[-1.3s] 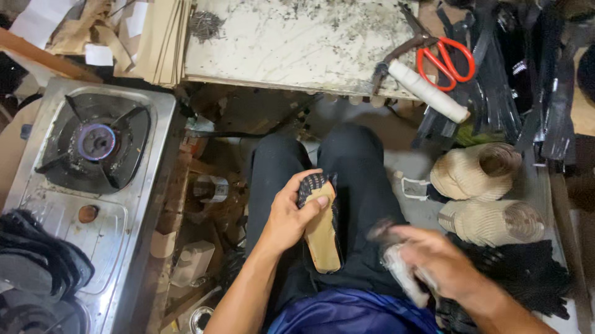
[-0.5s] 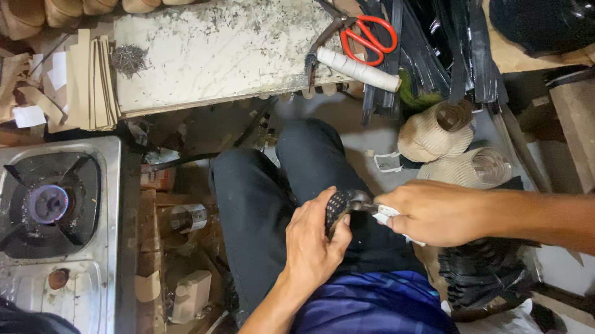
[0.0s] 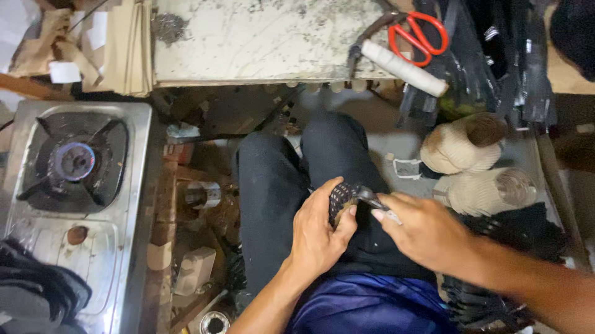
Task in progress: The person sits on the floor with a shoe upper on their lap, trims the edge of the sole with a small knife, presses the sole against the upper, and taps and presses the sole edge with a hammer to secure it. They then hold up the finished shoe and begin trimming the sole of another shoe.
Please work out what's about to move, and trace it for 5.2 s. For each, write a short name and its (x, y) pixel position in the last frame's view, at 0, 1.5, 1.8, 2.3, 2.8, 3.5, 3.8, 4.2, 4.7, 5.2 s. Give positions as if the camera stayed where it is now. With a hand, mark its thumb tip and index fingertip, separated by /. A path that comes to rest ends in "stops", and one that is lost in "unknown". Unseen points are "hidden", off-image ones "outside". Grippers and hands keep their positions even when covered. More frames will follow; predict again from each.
black woven shoe on a wooden last: (342, 204) (302, 200) (284, 207) (290, 201) (283, 207) (302, 201) (294, 203) (295, 198) (303, 205) (295, 209)
metal pincers with white handles: (379, 206) (346, 219) (326, 209) (330, 219) (325, 216) (344, 235) (333, 227) (315, 232) (334, 238) (312, 248)
left hand: (351, 208)/(339, 179) (312, 227)/(297, 190) (292, 220)/(279, 174) (284, 215)/(276, 184) (289, 228)/(278, 186) (307, 232)/(294, 201) (302, 235)/(291, 192) (286, 218)/(284, 188) (304, 244)/(296, 201) (282, 241)/(279, 207)
right hand: (373, 216)/(371, 199) (367, 241)/(340, 213) (345, 219)/(315, 182) (330, 239)/(317, 219) (338, 234)/(312, 193) (353, 258)/(327, 227) (351, 250)/(320, 206) (319, 239)/(307, 205) (345, 258)/(323, 218) (317, 261)/(307, 228)

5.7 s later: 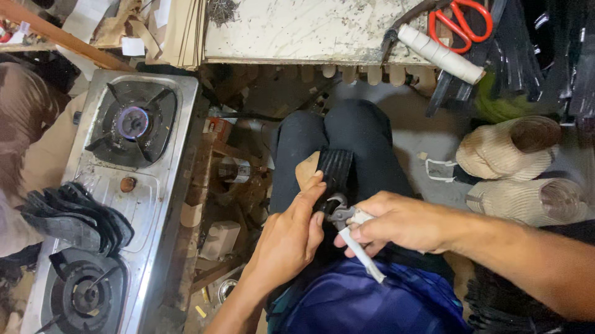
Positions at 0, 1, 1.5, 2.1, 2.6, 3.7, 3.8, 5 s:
black woven shoe on a wooden last: (329, 180) (334, 173) (328, 177) (322, 178) (320, 173) (301, 167) (298, 167) (286, 173)
metal pincers with white handles: (353, 232) (358, 223) (338, 221) (346, 236) (343, 226) (320, 211) (352, 224) (326, 220)
left hand: (318, 217)/(318, 185) (327, 214)/(326, 179) (315, 206)/(319, 178) (309, 220)/(309, 189) (303, 211)/(307, 185) (268, 190)/(271, 169) (267, 188)/(270, 167) (245, 178)/(254, 163)
right hand: (355, 235)/(342, 242) (356, 233)/(346, 218) (349, 232)/(352, 221) (343, 237)/(337, 246) (339, 235)/(346, 233) (306, 216)/(302, 204) (311, 213)/(304, 201) (316, 229)/(302, 208)

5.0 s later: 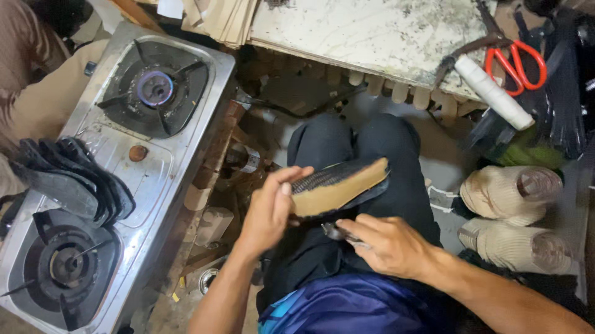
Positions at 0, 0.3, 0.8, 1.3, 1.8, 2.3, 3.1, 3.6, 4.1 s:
black woven shoe on a wooden last: (335, 187) (328, 226) (346, 195) (357, 181) (381, 186) (377, 190) (376, 192) (372, 198) (374, 199)
metal pincers with white handles: (350, 238) (401, 123) (364, 10) (397, 31) stops
hammer with white wrapped handle: (487, 88) (487, 88) (487, 88) (475, 67) outside (567, 220) (485, 201) (421, 177) (437, 192)
left hand: (291, 185)/(301, 170) (296, 187)/(313, 183) (326, 148)/(338, 151) (350, 111)/(371, 125) (391, 110)/(409, 135) (386, 119)/(402, 142) (366, 109)/(401, 139) (376, 111)/(403, 142) (383, 116)/(403, 142)
right hand: (353, 249)/(342, 225) (390, 132)/(397, 128) (360, 7)/outside (456, 62)/(476, 36) (592, 98)/(579, 103) (535, 178)/(508, 175) (443, 193)/(441, 175) (423, 187)/(424, 173) (429, 202)/(432, 198)

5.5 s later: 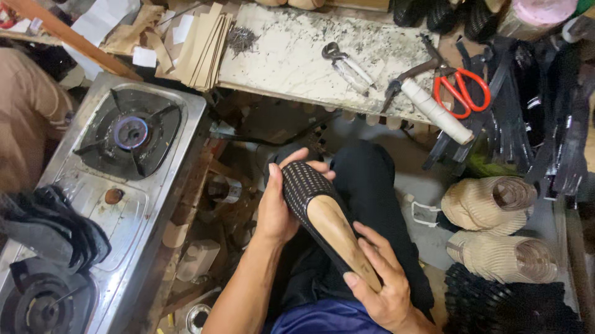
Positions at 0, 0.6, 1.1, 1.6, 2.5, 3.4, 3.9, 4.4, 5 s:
black woven shoe on a wooden last: (325, 221) (324, 256) (339, 255) (342, 255) (327, 235) (321, 224) (345, 245) (338, 242) (339, 243)
metal pincers with white handles: (347, 67) (347, 67) (347, 67) (347, 67) (347, 66) (374, 192) (395, 239) (373, 225) (378, 234)
left hand: (271, 164)/(306, 152) (292, 179)/(324, 188) (334, 257)/(329, 196) (344, 252)/(335, 193) (323, 230)/(318, 184) (327, 212)/(315, 172) (355, 234)/(349, 189) (348, 225)/(343, 185) (345, 226)/(341, 183)
right hand: (350, 277)/(359, 239) (351, 321)/(358, 306) (339, 241)/(339, 201) (361, 221)/(360, 202) (344, 91)/(350, 71) (371, 204)/(366, 194) (390, 242)/(389, 252) (364, 236)/(363, 224) (381, 250)/(374, 233)

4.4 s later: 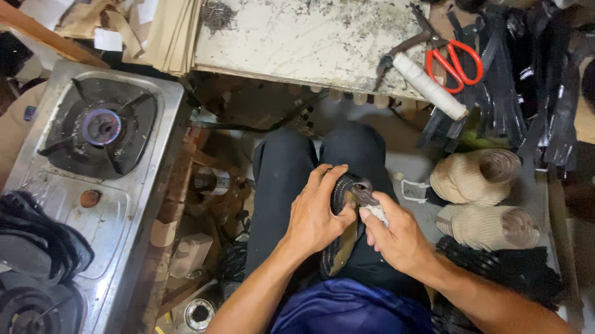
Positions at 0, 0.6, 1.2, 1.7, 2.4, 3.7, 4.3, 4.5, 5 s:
black woven shoe on a wooden last: (341, 225) (342, 227) (343, 223) (347, 223) (346, 231) (344, 235) (338, 178) (325, 177) (320, 176)
metal pincers with white handles: (371, 205) (374, 215) (368, 206) (379, 217) (380, 219) (373, 212) (371, 231) (339, 223) (323, 210)
left hand: (350, 208)/(343, 166) (347, 209)/(340, 165) (348, 210)/(342, 165) (350, 208)/(345, 166) (351, 220)/(347, 179) (341, 214)/(343, 177) (313, 214)/(311, 173) (300, 200)/(297, 168) (299, 206)/(307, 183)
right hand: (366, 217)/(363, 205) (385, 231)/(376, 213) (373, 221)/(366, 194) (380, 228)/(371, 211) (376, 232)/(386, 237) (359, 222)/(365, 217) (365, 235)/(358, 235) (337, 227)/(327, 222) (335, 228)/(329, 201)

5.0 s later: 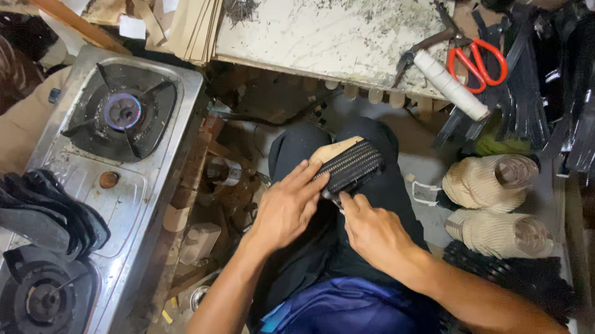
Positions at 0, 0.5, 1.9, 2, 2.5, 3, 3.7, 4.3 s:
black woven shoe on a wooden last: (337, 169) (344, 163) (346, 165) (349, 165) (348, 164) (350, 165) (334, 167) (333, 166)
metal pincers with white handles: (338, 202) (354, 198) (388, 189) (384, 186) (383, 185) (393, 198) (361, 205) (336, 219)
left hand: (314, 198)/(323, 175) (330, 181)/(342, 158) (350, 181)/(361, 153) (352, 181)/(363, 153) (345, 179)/(357, 148) (347, 180)/(355, 147) (313, 197)/(316, 155) (312, 197)/(314, 155)
right hand: (348, 222)/(343, 195) (360, 211)/(357, 189) (387, 202)/(386, 179) (390, 201)/(391, 180) (381, 193)/(391, 187) (379, 194)/(387, 180) (352, 207)/(358, 198) (333, 216)/(340, 207)

